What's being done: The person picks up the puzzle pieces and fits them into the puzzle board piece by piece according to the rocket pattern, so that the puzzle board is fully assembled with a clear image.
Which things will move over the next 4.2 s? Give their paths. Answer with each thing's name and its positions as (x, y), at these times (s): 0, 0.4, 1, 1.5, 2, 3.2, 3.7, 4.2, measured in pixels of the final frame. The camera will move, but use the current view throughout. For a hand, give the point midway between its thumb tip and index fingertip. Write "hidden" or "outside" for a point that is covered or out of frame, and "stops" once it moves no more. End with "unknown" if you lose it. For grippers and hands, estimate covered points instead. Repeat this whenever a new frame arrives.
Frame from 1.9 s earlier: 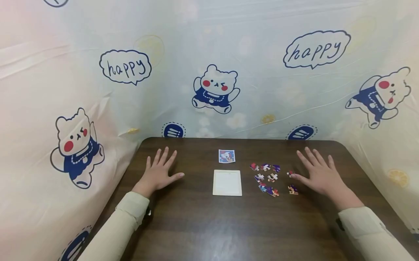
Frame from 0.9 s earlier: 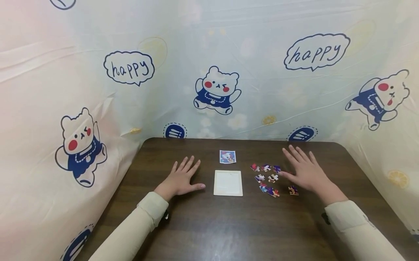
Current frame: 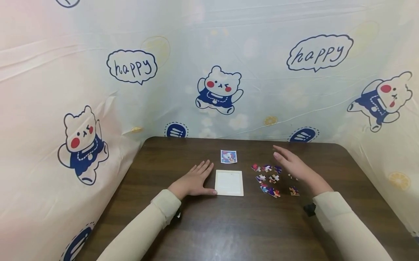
red and pink puzzle piece: (256, 168) (256, 168) (256, 168) (256, 168) (256, 168) (256, 169) (253, 166) (244, 169)
right hand: (269, 150) (266, 150) (259, 152) (253, 155) (248, 159) (249, 167) (247, 164) (240, 166)

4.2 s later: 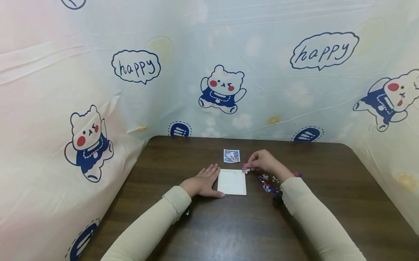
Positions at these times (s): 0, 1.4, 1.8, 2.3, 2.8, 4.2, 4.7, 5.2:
red and pink puzzle piece: (246, 168) (225, 174) stops
right hand: (243, 166) (222, 172) (221, 173) (221, 173) (220, 173) (225, 167) (238, 161) (257, 159)

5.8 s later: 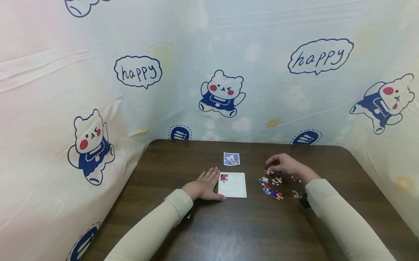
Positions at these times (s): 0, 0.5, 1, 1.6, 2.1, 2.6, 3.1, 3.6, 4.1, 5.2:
white and purple puzzle piece: (269, 172) (269, 171) (269, 171) (268, 168) (260, 168) (249, 174) (237, 177) (234, 179) stops
right hand: (262, 167) (260, 171) (261, 172) (262, 166) (254, 165) (242, 170) (231, 173) (226, 174) stops

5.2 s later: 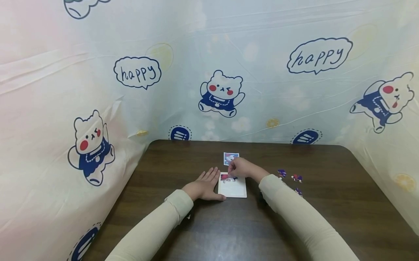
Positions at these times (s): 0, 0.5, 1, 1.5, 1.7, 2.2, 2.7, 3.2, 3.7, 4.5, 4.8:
right hand: (223, 175) (223, 176) (223, 176) (226, 174) (229, 173) (243, 168) (261, 164) (272, 163) (274, 171) (275, 170) (273, 165)

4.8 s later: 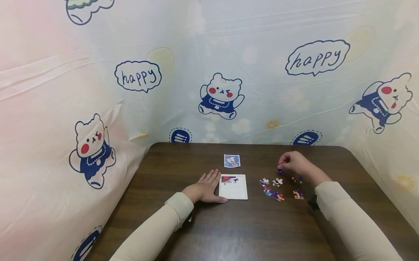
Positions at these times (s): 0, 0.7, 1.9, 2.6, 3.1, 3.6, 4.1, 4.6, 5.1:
dark blue and purple puzzle piece: (280, 170) (264, 174) (241, 181) stops
right hand: (273, 167) (258, 171) (234, 177) (232, 178) (231, 177) (232, 177) (233, 177) (243, 174) (252, 175)

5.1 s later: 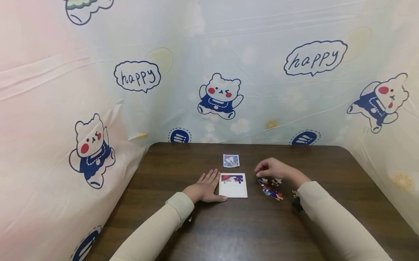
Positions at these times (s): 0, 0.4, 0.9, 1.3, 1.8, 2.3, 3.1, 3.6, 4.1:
blue and white puzzle piece: (263, 181) (263, 181) (262, 181) (262, 182) (258, 177) (250, 179) (231, 183) (227, 183) (226, 183)
right hand: (251, 174) (254, 178) (255, 182) (255, 182) (252, 176) (242, 177) (225, 180) (220, 181) (218, 181)

